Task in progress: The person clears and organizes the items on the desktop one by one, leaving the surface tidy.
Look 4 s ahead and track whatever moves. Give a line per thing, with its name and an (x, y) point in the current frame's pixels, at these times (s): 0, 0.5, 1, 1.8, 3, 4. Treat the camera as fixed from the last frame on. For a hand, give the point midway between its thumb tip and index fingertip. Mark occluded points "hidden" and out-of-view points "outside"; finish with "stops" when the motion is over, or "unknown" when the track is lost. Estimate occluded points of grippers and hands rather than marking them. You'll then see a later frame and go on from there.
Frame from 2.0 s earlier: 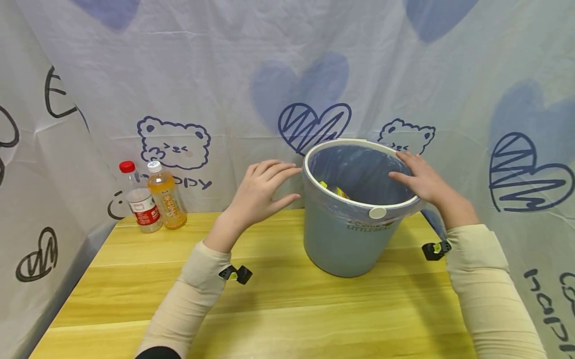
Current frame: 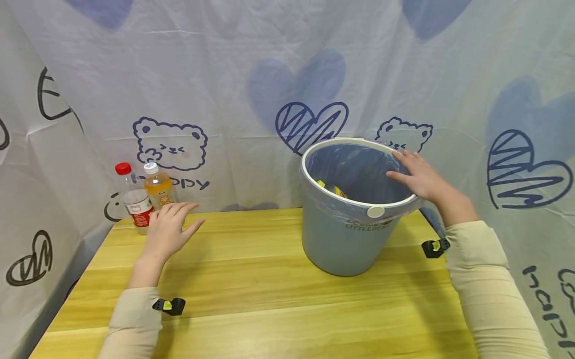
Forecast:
orange drink bottle with white cap: (162, 192) (162, 192) (162, 192) (167, 198) (169, 199) (188, 203)
left hand: (203, 212) (187, 204) (168, 191) (161, 182) (166, 184) (189, 191)

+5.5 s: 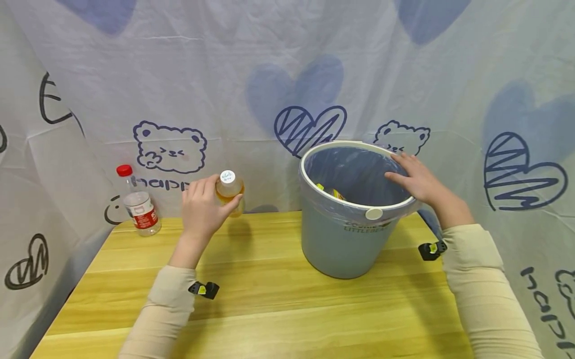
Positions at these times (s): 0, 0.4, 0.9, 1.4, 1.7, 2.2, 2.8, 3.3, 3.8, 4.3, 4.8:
orange drink bottle with white cap: (231, 192) (241, 184) (254, 173) (264, 159) (273, 155) (289, 157) (301, 157) (313, 162) (319, 161) (352, 185) (352, 185)
left hand: (231, 187) (242, 180) (252, 171) (260, 162) (267, 160) (278, 164) (291, 171) (298, 176) (301, 173) (302, 177) (300, 188)

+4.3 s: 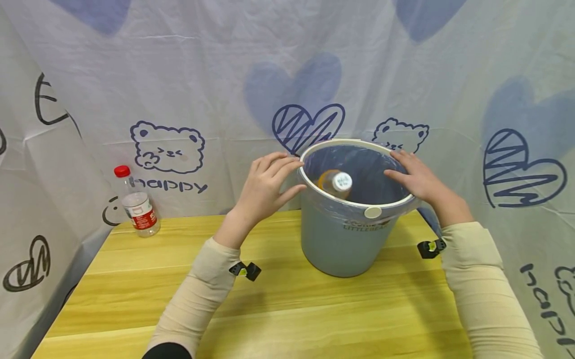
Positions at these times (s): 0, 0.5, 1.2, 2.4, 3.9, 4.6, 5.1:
left hand: (300, 176) (298, 188) (288, 201) (231, 221) (153, 203) (135, 191) (132, 188)

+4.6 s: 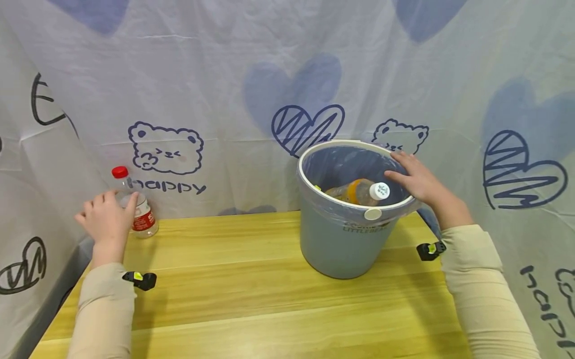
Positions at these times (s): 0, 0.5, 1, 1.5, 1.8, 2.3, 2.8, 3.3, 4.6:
clear water bottle with red cap and label: (138, 204) (138, 204) (137, 205) (139, 204) (143, 204) (151, 205) (156, 206) (164, 208) (210, 196)
left hand: (133, 192) (130, 189) (133, 187) (136, 187) (143, 190) (155, 194) (162, 199) (171, 201) (216, 188)

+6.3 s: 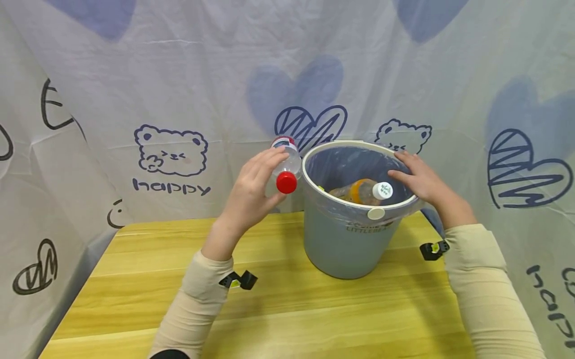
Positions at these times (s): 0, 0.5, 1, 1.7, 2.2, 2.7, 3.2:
clear water bottle with red cap and label: (287, 163) (305, 159) (316, 164) (352, 195) stops
left hand: (284, 172) (297, 175) (305, 175) (313, 191) (311, 200) (304, 207) unknown

